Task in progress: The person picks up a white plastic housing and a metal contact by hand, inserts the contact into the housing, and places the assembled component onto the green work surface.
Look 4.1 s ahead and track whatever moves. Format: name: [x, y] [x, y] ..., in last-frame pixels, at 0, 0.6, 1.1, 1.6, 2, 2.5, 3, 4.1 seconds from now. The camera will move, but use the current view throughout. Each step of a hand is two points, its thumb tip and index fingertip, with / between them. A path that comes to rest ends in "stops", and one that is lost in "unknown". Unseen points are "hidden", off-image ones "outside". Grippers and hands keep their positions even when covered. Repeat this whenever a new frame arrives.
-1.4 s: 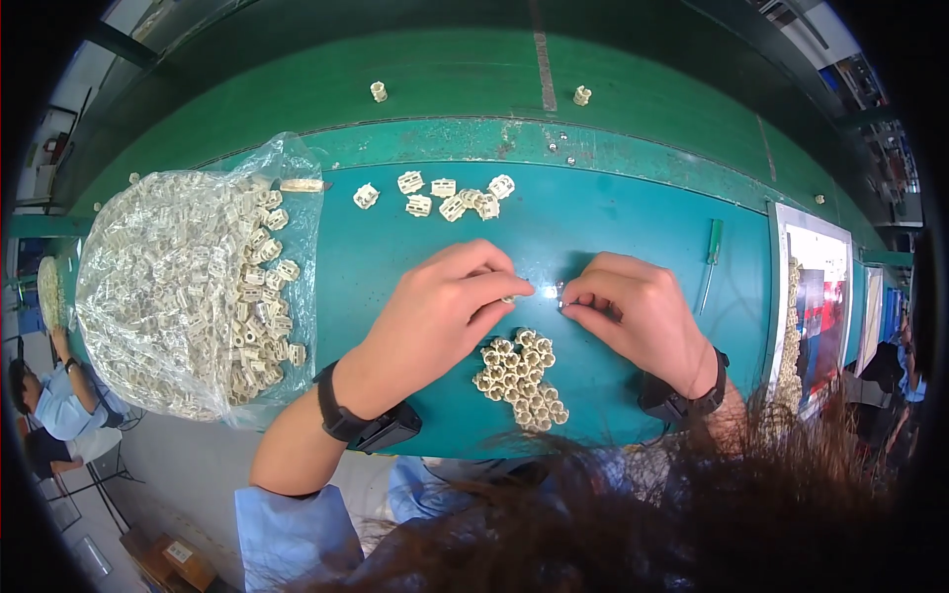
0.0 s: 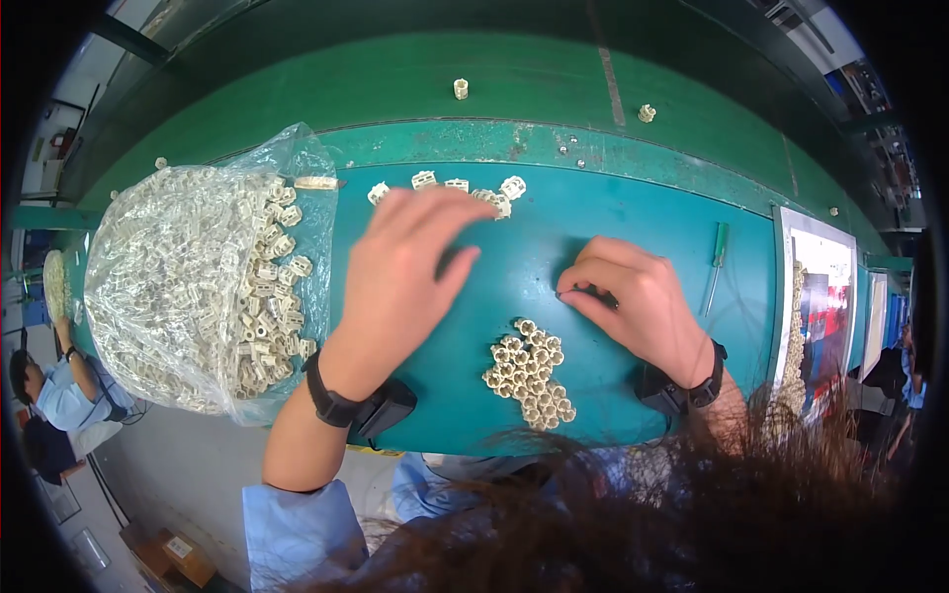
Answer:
white plastic housing: [482, 196] [484, 206] [546, 309] [533, 289] [520, 294] [534, 300] [536, 304] [535, 326]
left hand: [469, 261]/[495, 218] [483, 222]/[490, 196] [531, 301]/[541, 278] [524, 304]/[529, 280] [515, 305]/[519, 292] [526, 315]/[531, 299] [529, 315]/[536, 295] [503, 301]/[527, 287]
right hand: [573, 294]/[567, 284] [569, 313]/[562, 297] [568, 318]/[568, 303] [551, 301]/[555, 288] [561, 295]/[566, 285] [563, 302]/[569, 286] [550, 314]/[552, 296] [576, 288]/[571, 271]

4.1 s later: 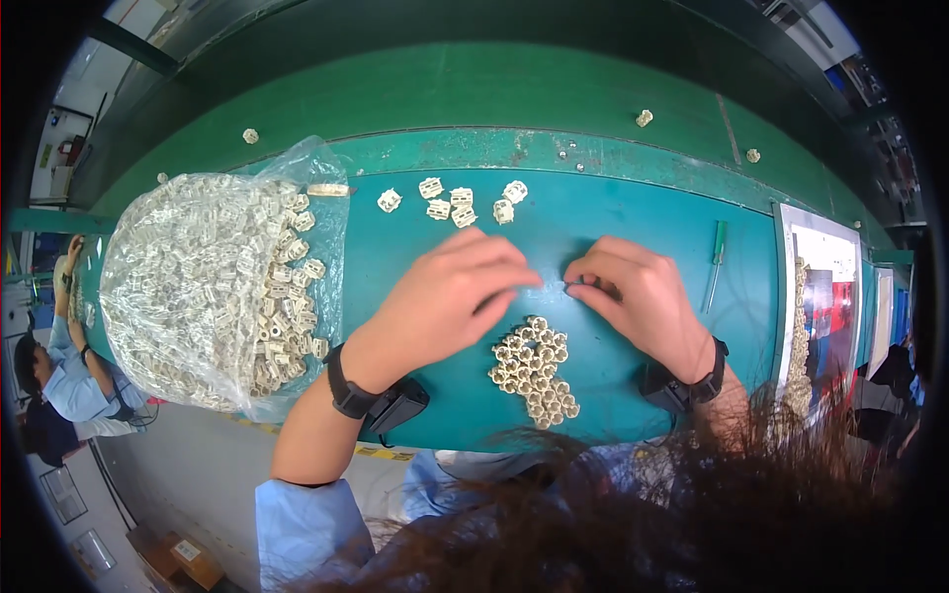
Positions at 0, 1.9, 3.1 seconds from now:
white plastic housing: [463, 216] [537, 304] [537, 306]
left hand: [509, 303]/[532, 288] [528, 316]/[539, 296] [527, 318]/[541, 295]
right hand: [580, 289]/[573, 273] [571, 307]/[567, 293] [604, 279]/[593, 266]

